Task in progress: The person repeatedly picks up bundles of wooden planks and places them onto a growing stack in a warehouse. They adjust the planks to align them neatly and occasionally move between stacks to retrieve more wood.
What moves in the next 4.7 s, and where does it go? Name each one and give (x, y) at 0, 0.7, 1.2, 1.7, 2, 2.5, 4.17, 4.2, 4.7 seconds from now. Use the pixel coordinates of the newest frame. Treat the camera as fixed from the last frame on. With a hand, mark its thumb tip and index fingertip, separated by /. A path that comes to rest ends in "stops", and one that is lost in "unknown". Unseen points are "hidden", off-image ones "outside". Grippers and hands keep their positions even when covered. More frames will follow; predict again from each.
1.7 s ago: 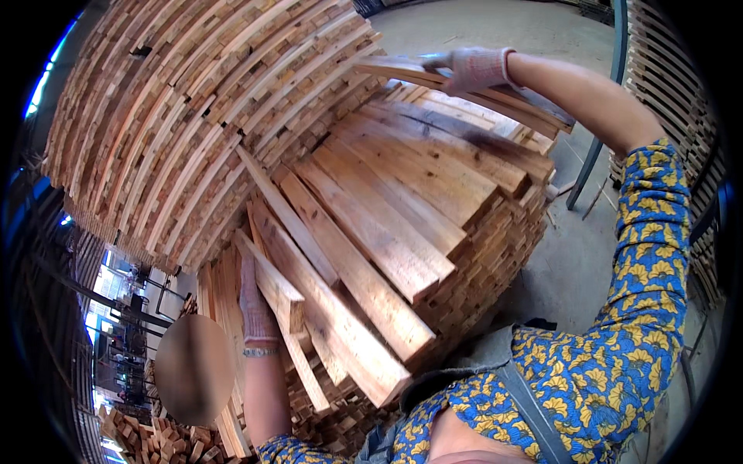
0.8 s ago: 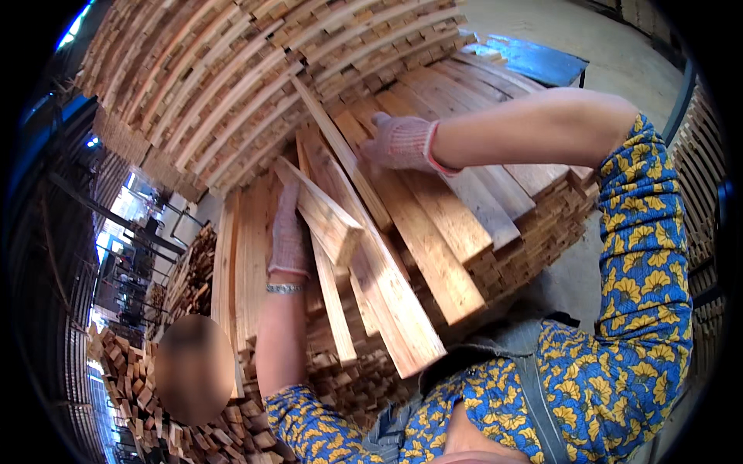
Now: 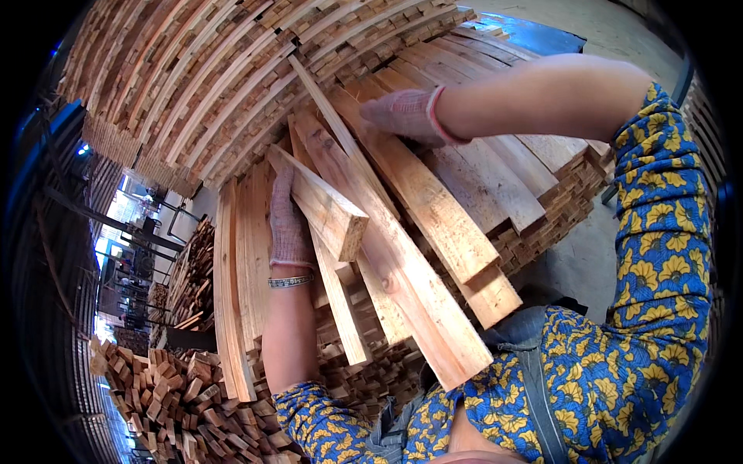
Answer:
bundle of wooden planks: (323, 220) (324, 211) (326, 202) (309, 214) (303, 223) (289, 229) (302, 210) (306, 205) (312, 202)
pair of flat wooden planks: (418, 191) (412, 201) (504, 84) outside (509, 31) (577, 49) (587, 56) stops
narrow wooden plank: (342, 133) (342, 133) (342, 133) (342, 133) (342, 133) (342, 133) (443, 213) (442, 210) (617, 32)
left hand: (284, 168)/(306, 158) (280, 166)/(297, 158) (287, 170)/(303, 166) (279, 167)/(292, 156) (276, 175)/(295, 160) (274, 175)/(296, 164) (291, 158)/(307, 151) (294, 154)/(310, 148) (294, 162)/(308, 152)
right hand: (358, 140)/(371, 134) (345, 143)/(353, 147) outside outside (466, 33)/(462, 11) (539, 31)/(538, 37) (395, 167)/(389, 142) (392, 164)/(387, 138) (523, 10)/(516, 8)

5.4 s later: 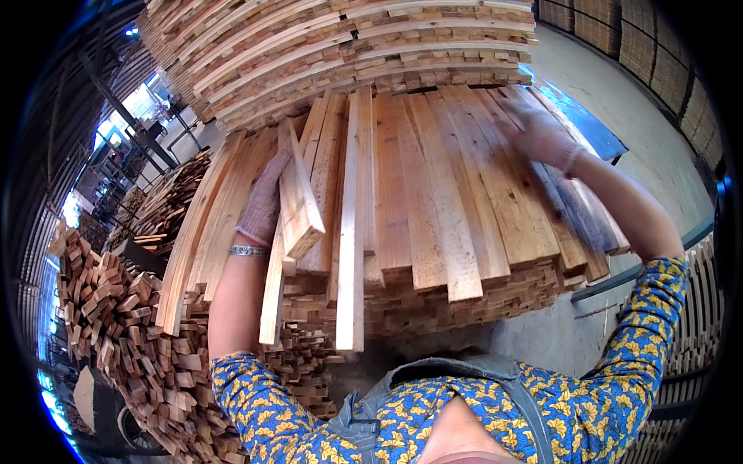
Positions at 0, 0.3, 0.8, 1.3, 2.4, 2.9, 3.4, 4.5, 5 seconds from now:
bundle of wooden planks: (297, 203) (306, 193) (385, 198) (358, 213) (370, 240) (392, 263) stops
wide wooden plank: (352, 220) (329, 232) (439, 262) (420, 212) (522, 240) stops
pair of pale wooden slats: hidden hidden hidden hidden (479, 77) (513, 162) (550, 165) (558, 158) (489, 157)
pair of thin reddish slats: (197, 226) (197, 226) (197, 226) (197, 226) (197, 226) (197, 226) (227, 199) (233, 183) (211, 126)
left hand: (284, 156)/(307, 154) (286, 153)/(310, 152) (276, 145)/(311, 136) (255, 214)/(269, 193) (438, 215)/(449, 174) (221, 201)/(203, 184) (239, 197)/(217, 171) (229, 200)/(220, 185) (200, 156)/(204, 124)
right hand: (504, 129)/(506, 104) (323, 165)/(358, 135) (333, 141)/(330, 135) (331, 191)/(320, 148) (523, 85)/(477, 36) (480, 186)/(468, 114) (523, 161)/(516, 96) (539, 171)/(523, 118) (523, 181)/(485, 130)

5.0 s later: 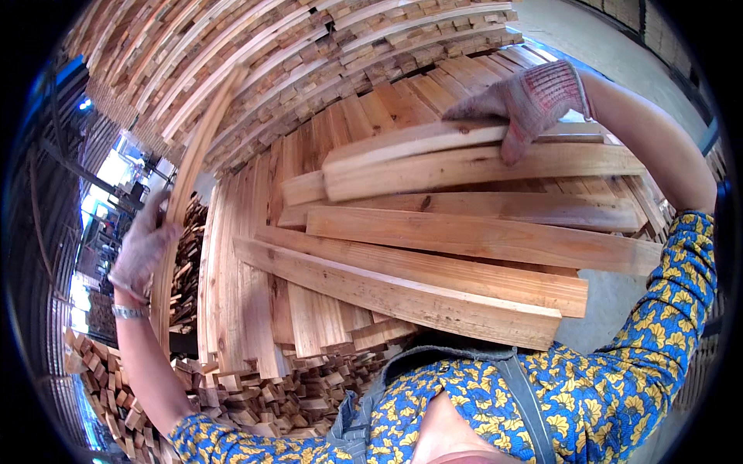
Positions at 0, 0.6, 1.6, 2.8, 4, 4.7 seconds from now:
pair of pale wooden slats: (470, 139) (431, 151) (435, 118) (432, 126) (458, 79) (436, 103)
pair of thin reddish slats: (180, 197) (270, 131) (255, 159) (270, 149) (299, 146) (266, 195)
slim wooden slat: (464, 168) (464, 168) (464, 168) (464, 168) (464, 168) (429, 172)
left hand: (181, 224)/(174, 190) (304, 119)/(318, 88) (281, 145)/(299, 115) (262, 167)/(247, 139) (284, 171)/(279, 138) (269, 187)/(285, 138)
right hand: (512, 156)/(459, 110) (485, 160)/(451, 121) (488, 122)/(453, 91) (476, 129)/(436, 102) (474, 92)/(453, 77) (447, 188)/(419, 151)

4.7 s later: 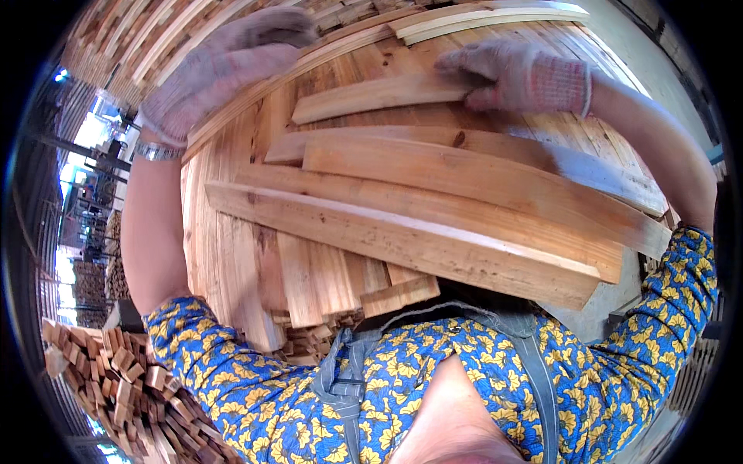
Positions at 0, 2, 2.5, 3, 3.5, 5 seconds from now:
bundle of wooden planks: (401, 232) (374, 185) (351, 164) (290, 188) (263, 197) (239, 216)
wide wooden plank: (488, 180) (666, 60) hidden (466, 71) (462, 59) (429, 56)
slim wooden slat: (441, 87) hidden hidden (458, 44) outside (406, 22)
left hand: (285, 71)/(303, 27) (337, 227)/(336, 165) (317, 208)/(325, 143) (296, 206)/(289, 158) (298, 185)/(284, 139) (271, 218)/(263, 169)

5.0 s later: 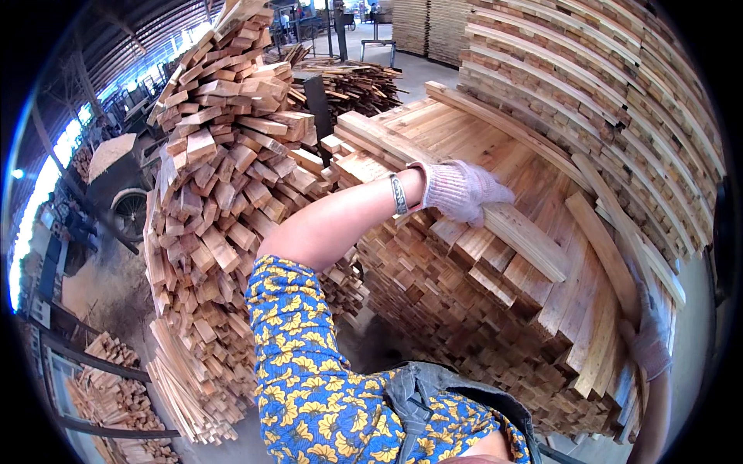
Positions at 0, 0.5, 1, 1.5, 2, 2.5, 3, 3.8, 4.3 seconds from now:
bundle of wooden planks: (453, 191) (450, 198) (448, 195) (418, 173) (430, 167) (433, 192) (439, 192) (417, 169) (431, 182)
wide wooden plank: (615, 273) (623, 288) (613, 326) (590, 317) (603, 319) (596, 331) stops
slim wooden slat: (621, 226) (621, 226) (621, 226) (621, 226) (621, 226) (621, 236) (639, 223) (632, 261) (641, 268)
left hand: (477, 226)/(509, 200) (471, 219)/(501, 191) (462, 216)/(496, 189) (464, 196)/(495, 179) (470, 207)/(500, 186) (462, 211)/(495, 186) (463, 217)/(491, 189) (440, 192)/(471, 174) (462, 220)/(483, 188)
right hand: (634, 326)/(649, 281) (633, 315)/(643, 281) (637, 370)/(649, 327) (632, 364)/(638, 331) (618, 358)/(630, 328) (656, 304)/(670, 275) (667, 300)/(675, 268) (649, 288)/(649, 276) (657, 286)/(657, 275)

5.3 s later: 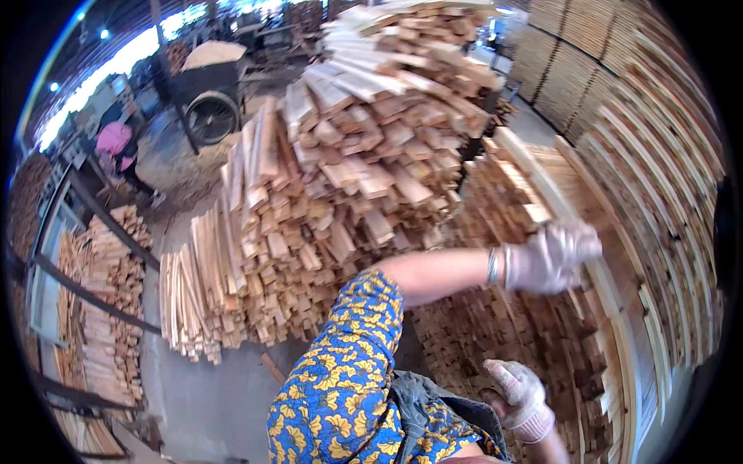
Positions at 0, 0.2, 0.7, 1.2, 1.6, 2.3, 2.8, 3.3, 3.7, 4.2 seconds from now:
pair of pale wooden slats: (661, 346) (661, 346) (661, 346) (661, 346) (661, 346) (661, 346) (661, 346) (661, 349) (657, 340) (662, 331)
thin wooden stick: hidden (251, 159) (250, 152) (252, 132) outside (683, 377) (634, 411) (627, 427) stops
left hand: (578, 281)/(594, 244) (451, 328)/(462, 310) (284, 158)/(260, 142) (279, 163)/(276, 155) (299, 108)/(288, 81) (661, 349)/(677, 345) (639, 379)/(646, 379) (652, 357)/(658, 354) (645, 326)/(649, 309) (653, 330)/(657, 313)
right hand: (485, 394)/(490, 367) (426, 378)/(430, 362) (365, 352)/(371, 346) (349, 362)/(355, 361) (360, 365)/(365, 366) (437, 428)/(434, 426) (434, 439)/(432, 438) (440, 441)/(437, 441) (454, 457)/(450, 456) outside

